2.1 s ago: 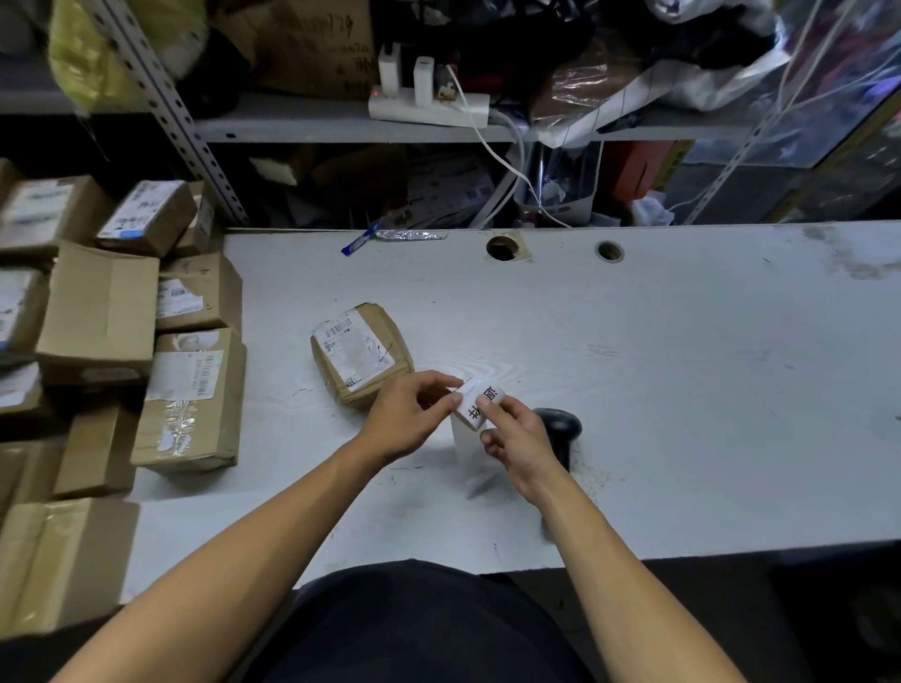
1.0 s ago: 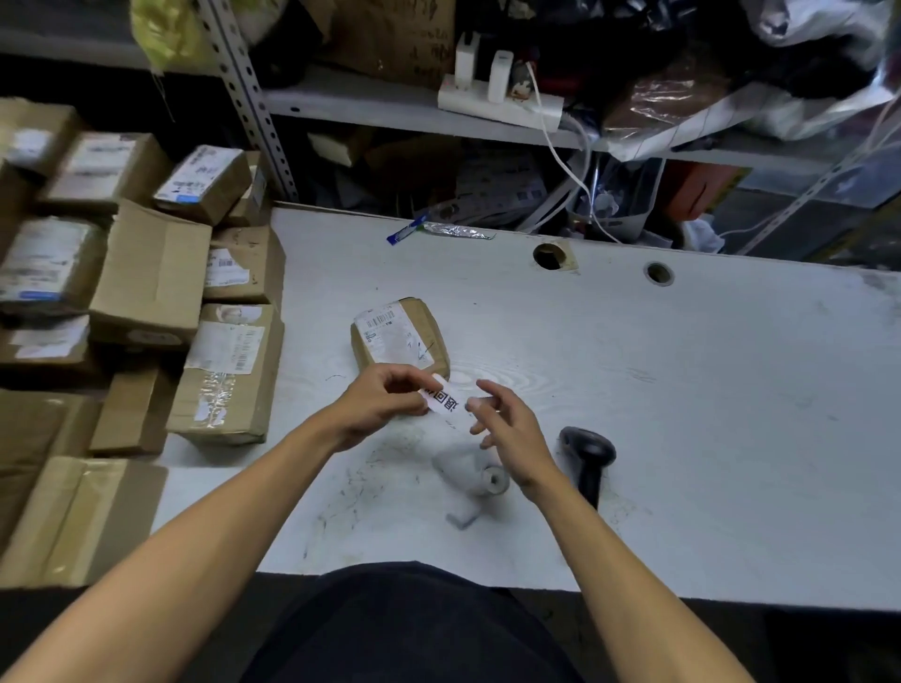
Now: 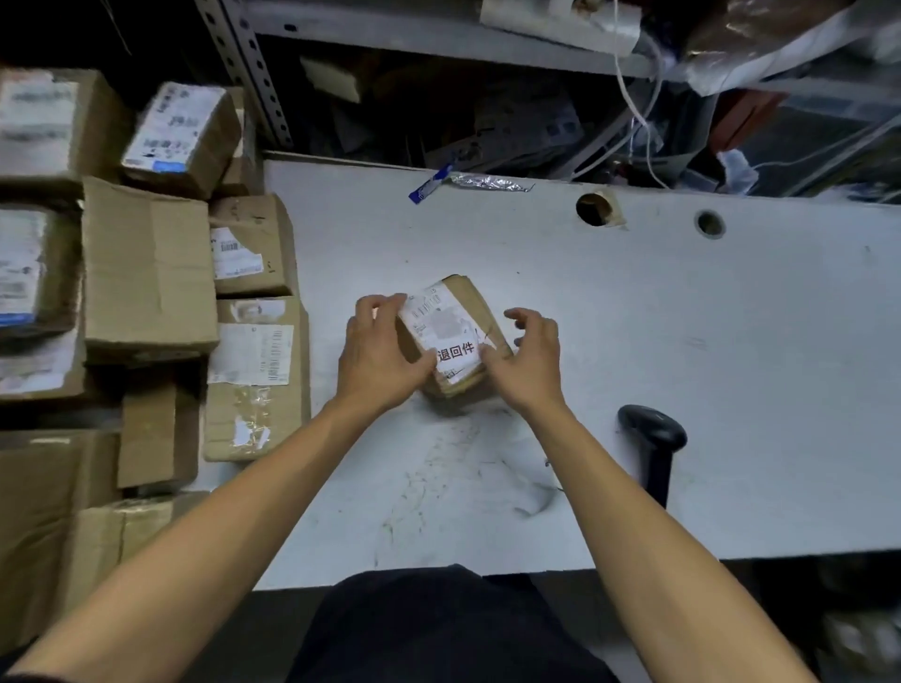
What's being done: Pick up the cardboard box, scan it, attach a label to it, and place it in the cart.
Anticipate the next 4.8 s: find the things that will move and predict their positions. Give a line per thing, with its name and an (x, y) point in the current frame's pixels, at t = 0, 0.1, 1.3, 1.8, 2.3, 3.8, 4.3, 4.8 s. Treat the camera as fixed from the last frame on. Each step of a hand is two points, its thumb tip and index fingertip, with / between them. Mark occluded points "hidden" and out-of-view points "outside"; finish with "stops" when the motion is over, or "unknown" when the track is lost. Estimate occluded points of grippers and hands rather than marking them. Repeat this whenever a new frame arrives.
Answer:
small rounded cardboard box: (450, 335) (448, 336) outside outside outside hidden hidden hidden
white sticker with black characters: (456, 351) (454, 350) outside outside outside hidden hidden hidden
left hand: (438, 352)/(405, 304) (429, 351)/(397, 321) outside outside outside outside outside outside/(288, 682)
right hand: (481, 342)/(499, 320) (495, 334)/(500, 321) outside outside outside outside outside (462, 633)/(449, 569)

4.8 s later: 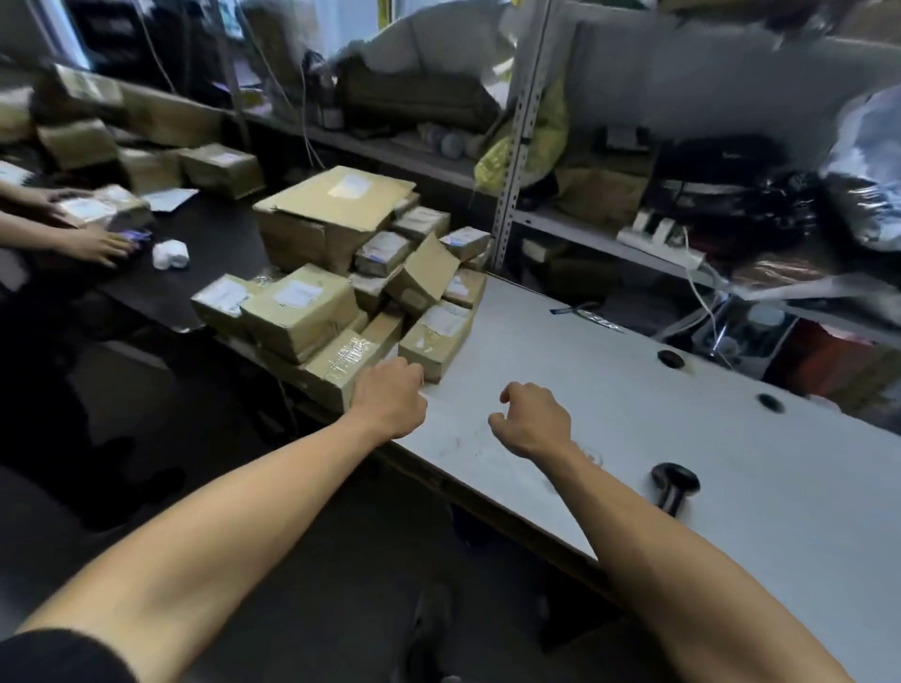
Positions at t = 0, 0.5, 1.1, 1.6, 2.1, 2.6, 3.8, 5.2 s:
cardboard box with blue-marked shipping label: (422, 273) (422, 273) (425, 265) (479, 309) (525, 359) (546, 372) (538, 345) (534, 331)
white label roll: (588, 456) (588, 456) (588, 456) (588, 456) (588, 456) (588, 456) (588, 456) (594, 373)
black handheld barcode scanner: (673, 487) (673, 487) (673, 487) (673, 487) (673, 487) (672, 484) (600, 318) (653, 478)
left hand: (416, 390)/(416, 381) (411, 297)/(403, 285) (405, 285)/(406, 271) (479, 266)/(486, 253) (526, 337)/(530, 339) (552, 350)/(534, 361) (542, 333)/(517, 332) (600, 372)/(595, 360)
right hand: (500, 411)/(505, 394) (455, 304)/(460, 302) (417, 261)/(447, 274) (507, 272)/(499, 297) (589, 325)/(602, 340) (637, 466)/(686, 496) (596, 321)/(610, 331) (602, 385)/(590, 380)

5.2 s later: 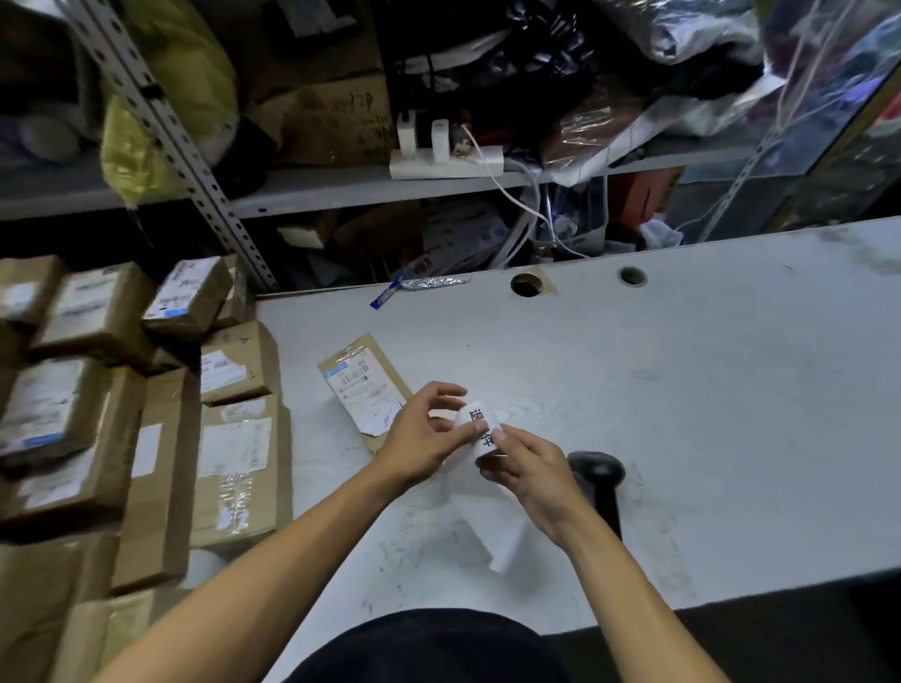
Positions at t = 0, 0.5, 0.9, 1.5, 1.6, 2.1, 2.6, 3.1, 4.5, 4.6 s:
cardboard box with blue-marked shipping label: (366, 390) (366, 390) (366, 390) (366, 390) (366, 390) (366, 390) (366, 390) (366, 390) outside outside
white label roll: (479, 428) (498, 416) (506, 421) (506, 466) (493, 493) (491, 505) stops
white sticker with black characters: (480, 427) (496, 411) (507, 418) (438, 380) (436, 390) (414, 456) (397, 432) (384, 417) outside outside
left hand: (485, 420)/(467, 398) (500, 430)/(491, 405) (499, 435)/(501, 417) (418, 391)/(429, 396) (414, 394)/(425, 399) (412, 479)/(431, 436) (387, 433)/(389, 436) (378, 432)/(365, 405) outside outside
right hand: (495, 433)/(478, 432) (506, 413)/(484, 415) (502, 414)/(491, 427) (493, 482)/(509, 474) (485, 511)/(497, 490) (415, 463)/(412, 468) (405, 435)/(401, 443) (393, 410)/(394, 415) outside outside

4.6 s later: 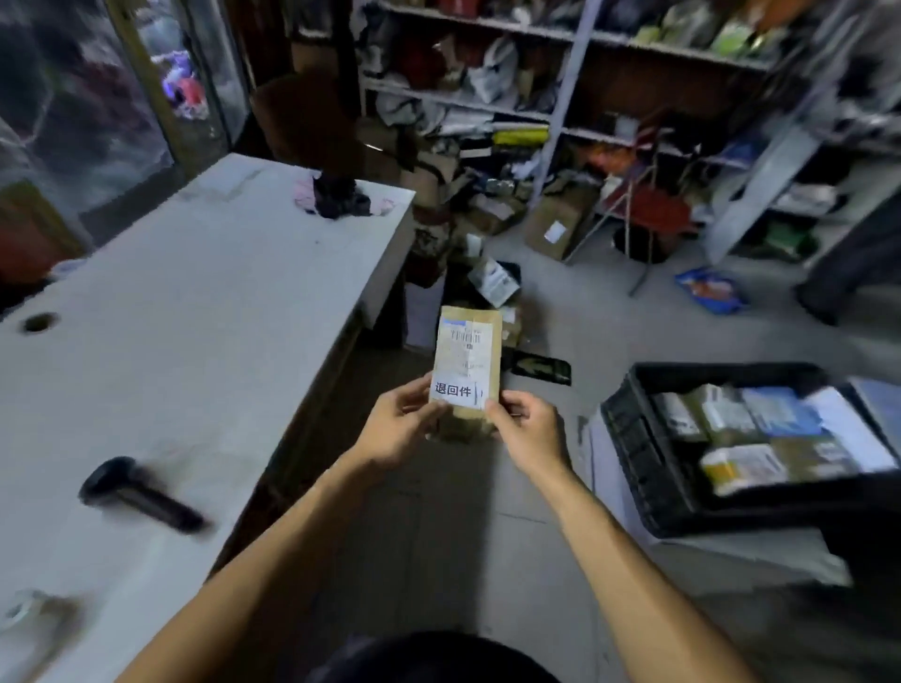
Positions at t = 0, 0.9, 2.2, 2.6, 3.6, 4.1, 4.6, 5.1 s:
cardboard box with blue-marked shipping label: (465, 369) (766, 422) (663, 408) (675, 388) hidden hidden hidden hidden
white sticker with black characters: (455, 390) (750, 435) (666, 425) (681, 402) hidden hidden hidden hidden
left hand: (446, 402)/(449, 370) (723, 439)/(724, 428) (656, 393)/(639, 386) (637, 356)/(631, 357) outside outside outside outside
right hand: (484, 400)/(491, 394) (775, 454)/(767, 452) (685, 438)/(678, 435) (684, 366)/(680, 364) (139, 661)/(101, 658) outside outside outside

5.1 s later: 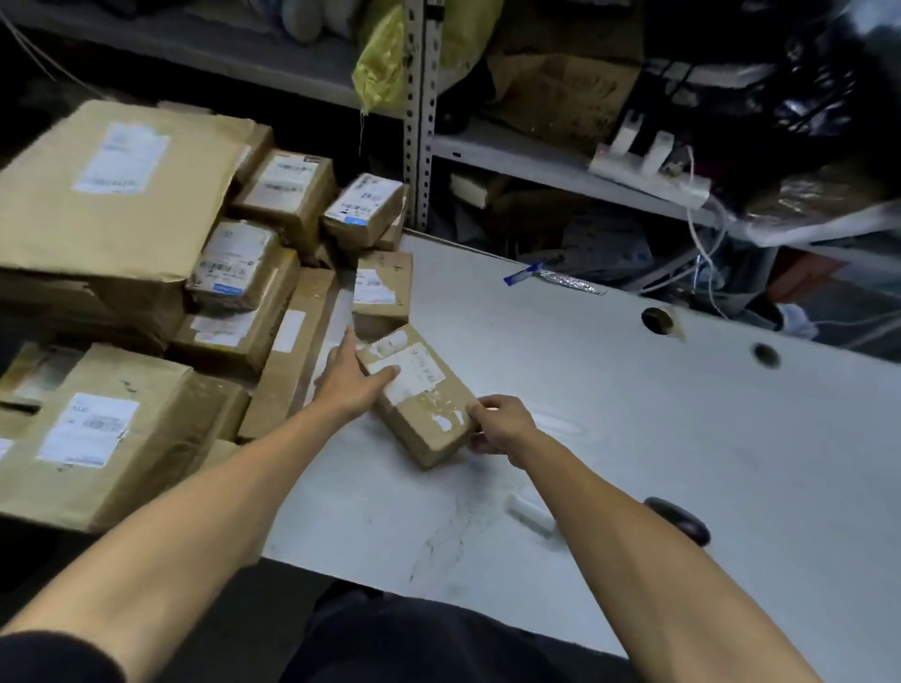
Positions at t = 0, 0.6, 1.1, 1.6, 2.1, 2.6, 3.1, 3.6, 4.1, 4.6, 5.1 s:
taped cardboard box with torn white labels: (420, 394) (564, 371) (639, 411) (536, 346) (521, 356) stops
white label roll: (574, 508) (574, 508) (574, 508) (574, 508) (574, 508) (576, 510) (581, 455) (580, 429) (601, 432) (590, 435) (582, 443)
black handheld barcode scanner: (679, 522) (679, 522) (677, 541) (643, 386) (629, 383) (653, 506) (664, 514) stops
white sticker with black characters: hidden hidden hidden hidden hidden hidden hidden (590, 426) (614, 429) (602, 431) (592, 442)
left hand: (397, 367)/(347, 329) (526, 379)/(504, 386) (603, 412)/(583, 422) (514, 362)/(489, 369) (498, 368)/(480, 379) (592, 531)/(592, 483) (594, 440)/(603, 449) (581, 414)/(587, 403) (607, 441)/(602, 420) (592, 432)/(592, 424) (557, 408)/(563, 416)
right hand: (471, 407)/(467, 411) (690, 409)/(699, 414) (660, 545)/(663, 550) (627, 402)/(627, 418) (612, 399)/(619, 420) (642, 502)/(636, 528) (646, 488)/(670, 467) (588, 424)/(586, 420) (601, 416)/(588, 414) (595, 427)/(583, 434) (597, 436)/(577, 438)

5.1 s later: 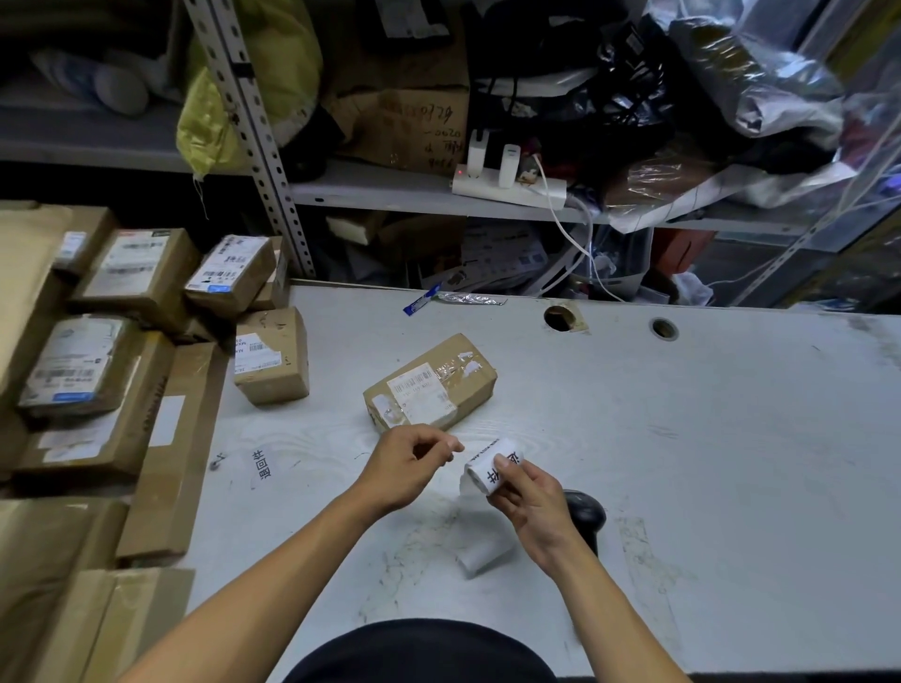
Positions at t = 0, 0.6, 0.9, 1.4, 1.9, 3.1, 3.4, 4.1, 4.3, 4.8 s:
taped cardboard box with torn white labels: (429, 387) (429, 387) (429, 387) (429, 387) (429, 387) (494, 416) (674, 583) outside hidden hidden
white label roll: (494, 466) (496, 468) (489, 472) (469, 527) (467, 531) (467, 531) hidden hidden hidden hidden
white sticker with black characters: (497, 466) (498, 466) (490, 470) (423, 420) (426, 451) (474, 432) (645, 583) outside outside hidden
left hand: (455, 440)/(462, 447) (471, 456)/(474, 459) (472, 471)/(473, 463) (404, 416)/(405, 418) (424, 441)/(425, 426) (452, 412)/(433, 400) (622, 541)/(598, 493) outside outside unknown
right hand: (496, 461)/(485, 463) (494, 461)/(484, 462) (482, 460)/(476, 461) (446, 546)/(470, 511) (429, 435)/(429, 423) (522, 454)/(568, 429) (705, 650)/(782, 665) unknown

